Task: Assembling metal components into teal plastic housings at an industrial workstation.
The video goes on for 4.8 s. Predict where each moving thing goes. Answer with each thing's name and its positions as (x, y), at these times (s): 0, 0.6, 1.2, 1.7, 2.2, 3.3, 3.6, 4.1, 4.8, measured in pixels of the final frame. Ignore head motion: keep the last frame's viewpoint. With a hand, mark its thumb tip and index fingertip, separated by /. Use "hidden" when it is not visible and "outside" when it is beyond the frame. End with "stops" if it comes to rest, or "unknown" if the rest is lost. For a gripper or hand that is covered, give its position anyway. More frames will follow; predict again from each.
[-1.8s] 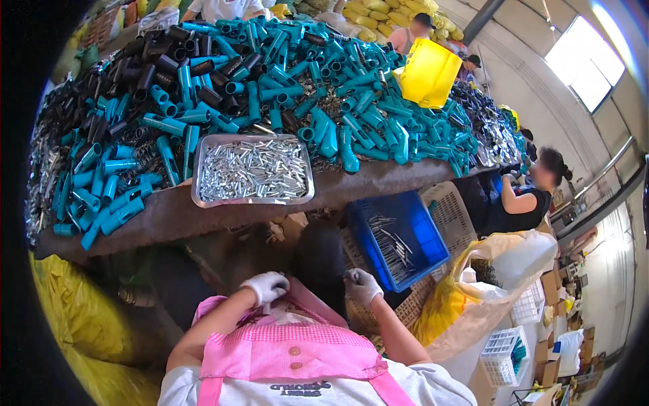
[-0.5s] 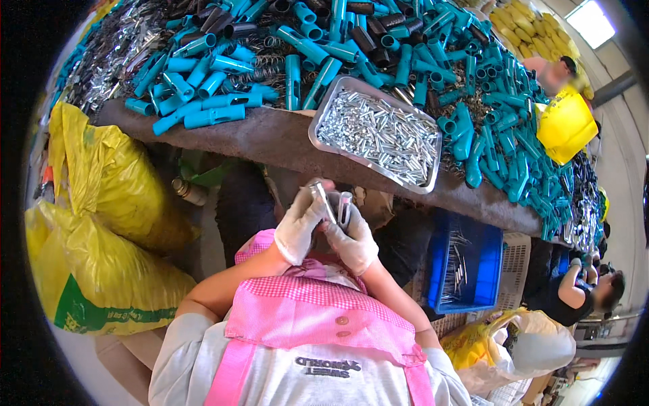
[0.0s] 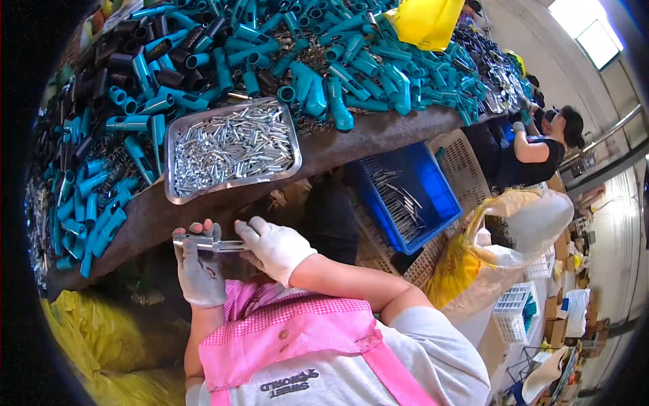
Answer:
slotted metal tube: (197, 243) (229, 246) (209, 253) (245, 249) (270, 262) (275, 241) (283, 241) (252, 228) (223, 247)
metal channel insert: (231, 246) (239, 256) (252, 259) hidden hidden hidden hidden hidden hidden
thin metal strip: hidden hidden hidden hidden hidden hidden (392, 178) (302, 198) (262, 217)
left hand: (185, 240)/(183, 228) (213, 244)/(218, 239) (205, 248)/(196, 237) (246, 248)/(253, 239) (269, 246)/(279, 239) (268, 236)/(274, 228) (277, 239)/(282, 228) (250, 238)/(253, 221) (213, 254)/(219, 233)
right hand: (247, 252)/(239, 223) (243, 257)/(224, 229) (258, 250)/(242, 262) (266, 223)/(254, 226) (281, 222)/(278, 214) (375, 205)/(378, 207) (392, 188)/(387, 181) (309, 222)/(302, 213) (282, 219)/(280, 211)

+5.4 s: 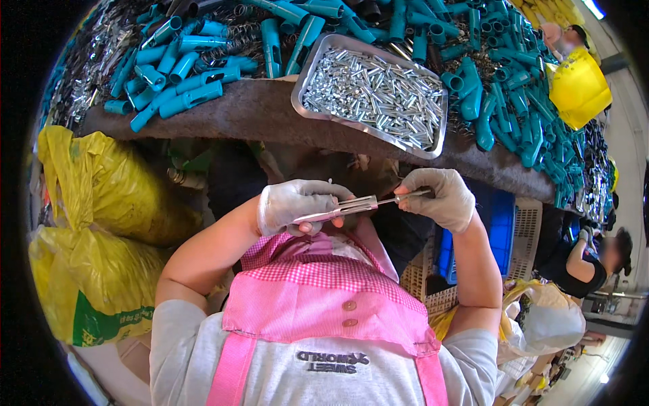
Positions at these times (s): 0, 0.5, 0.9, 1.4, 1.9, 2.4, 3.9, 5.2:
slotted metal tube: (340, 209) (345, 207) (344, 212) (348, 216) (350, 225) (351, 213) (299, 163) (286, 153)
thin metal strip: (402, 197) (404, 200) (403, 204) (402, 209) (394, 213) (389, 196) hidden hidden
teal tubular housing: hidden hidden hidden hidden hidden hidden (324, 14) (370, 38)
left hand: (338, 203)/(351, 200) (342, 201)/(354, 198) (341, 205)/(353, 206) (344, 212)/(358, 211) (354, 221)/(366, 217) (351, 203)/(363, 203) (290, 164)/(305, 146) (278, 149)/(291, 137)
right hand: (401, 205)/(399, 192) (403, 203)/(403, 195) (401, 209)/(401, 201) (398, 214)/(399, 207) (389, 219)/(389, 210) (390, 195)/(375, 188) (335, 25)/(350, 10) (401, 8)/(394, 5)

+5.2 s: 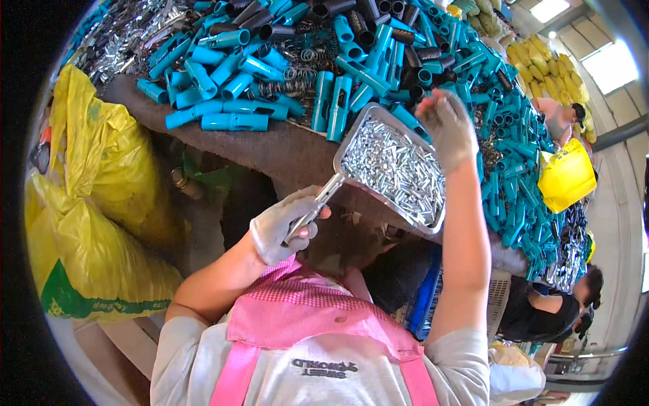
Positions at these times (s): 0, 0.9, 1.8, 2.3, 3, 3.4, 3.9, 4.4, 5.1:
slotted metal tube: (316, 205) (325, 209) (338, 246) (338, 248) hidden hidden (359, 251) (351, 212) hidden
teal tubular housing: (407, 118) (402, 117) (406, 234) (394, 241) (358, 252) (352, 259) (347, 252) (347, 215) (351, 215)
left hand: (312, 200)/(322, 191) (318, 206)/(323, 201) (333, 247)/(337, 239) (333, 245)/(336, 238) (332, 245)/(338, 250) (352, 246)/(352, 247) (346, 243)/(350, 245) (335, 211)/(344, 215) (341, 218)/(346, 212)
right hand: (440, 100)/(434, 94) (418, 128)/(422, 126) (420, 240)/(411, 222) (407, 235)/(401, 228) (379, 226)/(367, 239) (375, 229)/(359, 235) (369, 220)/(353, 224) (400, 186)/(401, 179) (358, 231)/(358, 221)

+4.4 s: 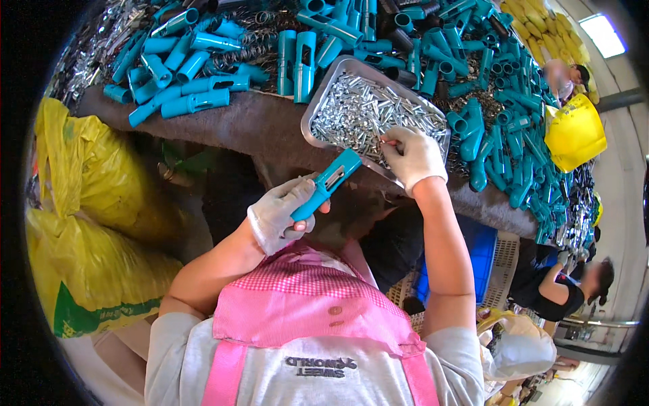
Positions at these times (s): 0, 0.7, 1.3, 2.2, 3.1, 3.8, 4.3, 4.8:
slotted metal tube: (331, 181) hidden hidden (283, 218) hidden hidden (295, 224) (266, 228)
teal tubular housing: (327, 185) (331, 184) (347, 188) (293, 148) (269, 73) (311, 152) (291, 161) (266, 150)
left hand: (310, 182)/(325, 184) (319, 189)/(328, 182) (323, 223)/(328, 181) (278, 140)/(305, 150) (266, 80)/(273, 69) (304, 162)/(314, 149) (291, 157)/(300, 159) (253, 144)/(283, 138)
right hand: (388, 146)/(388, 138) (340, 202)/(338, 191) (352, 192)/(350, 177) (367, 116)/(370, 111) (363, 164)/(365, 156) (315, 162)/(324, 162) (346, 115)/(350, 110) (338, 129)/(338, 123)

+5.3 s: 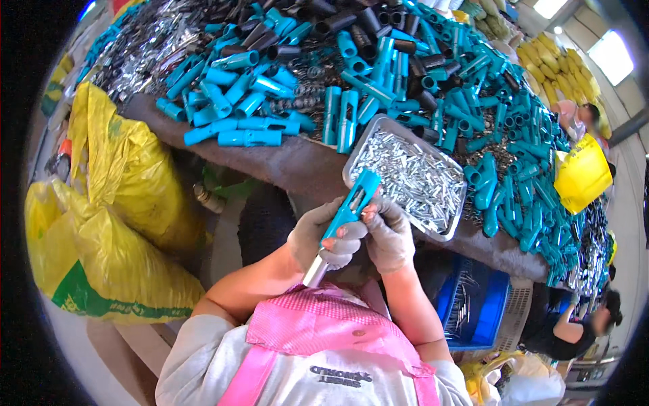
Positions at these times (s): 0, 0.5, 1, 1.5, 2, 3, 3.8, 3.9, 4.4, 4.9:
slotted metal tube: (316, 270) (330, 269) (325, 277) (320, 273) hidden hidden hidden hidden hidden hidden
teal tubular housing: (351, 208) (363, 217) (364, 227) (358, 225) (353, 199) (368, 204) (366, 224) (364, 215) (348, 216) (355, 204)
black grip sleeve: (427, 134) hidden hidden hidden hidden (412, 195) (377, 220) (368, 211) (351, 213) (357, 202)
left hand: (343, 198)/(369, 212) (358, 203)/(375, 223) (359, 214)/(382, 226) (350, 215)/(372, 228) (346, 221)/(359, 197) (355, 223)/(352, 197) (368, 243)/(374, 202) (372, 238)/(365, 202) (357, 234)/(347, 206) (363, 224)/(354, 192)
right hand: (366, 216)/(368, 212) (381, 217)/(370, 205) (383, 231)/(367, 218) (373, 224)/(369, 217) (341, 251)/(354, 216) (417, 210)/(426, 174) (400, 218)/(395, 205) (448, 151)/(449, 145) (464, 146)/(464, 143) (489, 133)/(488, 129)

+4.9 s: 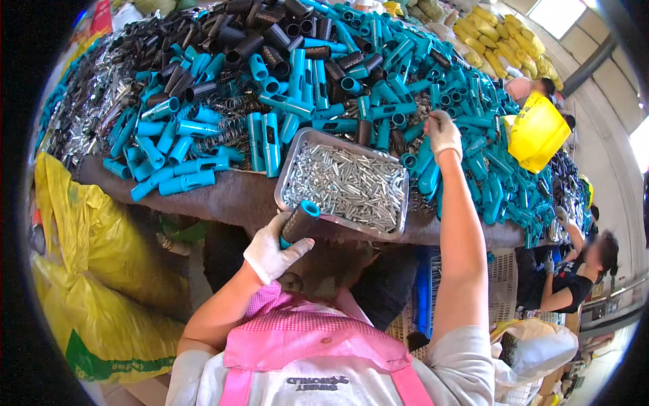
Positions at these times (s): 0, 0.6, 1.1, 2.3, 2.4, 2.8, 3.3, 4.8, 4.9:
teal tubular housing: (298, 225) (291, 224) (301, 221) (290, 253) (291, 260) (285, 303) (298, 322) (305, 287) (311, 295)
black grip sleeve: (299, 223) (293, 221) (306, 217) (293, 251) (294, 258) (289, 301) (302, 320) (311, 286) (318, 295)
coil spring: hidden (427, 132) (352, 197) (321, 233) (323, 243) (312, 292) hidden hidden hidden
teal pistol-grip handle: hidden hidden hidden (378, 220) (367, 228) (347, 272) (340, 304) (361, 274) (371, 281)
left hand: (310, 243)/(296, 214) (305, 243)/(292, 215) (316, 244)/(307, 211) (294, 266)/(289, 244) (292, 273)/(289, 250) (292, 323)/(295, 302) (295, 341)/(309, 329) (309, 301)/(309, 277) (316, 309)/(319, 284)
right hand: (427, 119)/(426, 116) (428, 129)/(426, 127) (353, 200)/(343, 194) (378, 237)/(390, 204) (370, 245)/(380, 214) (353, 285)/(353, 256) (343, 301)/(334, 298) (385, 233)/(371, 206) (387, 219)/(375, 193)

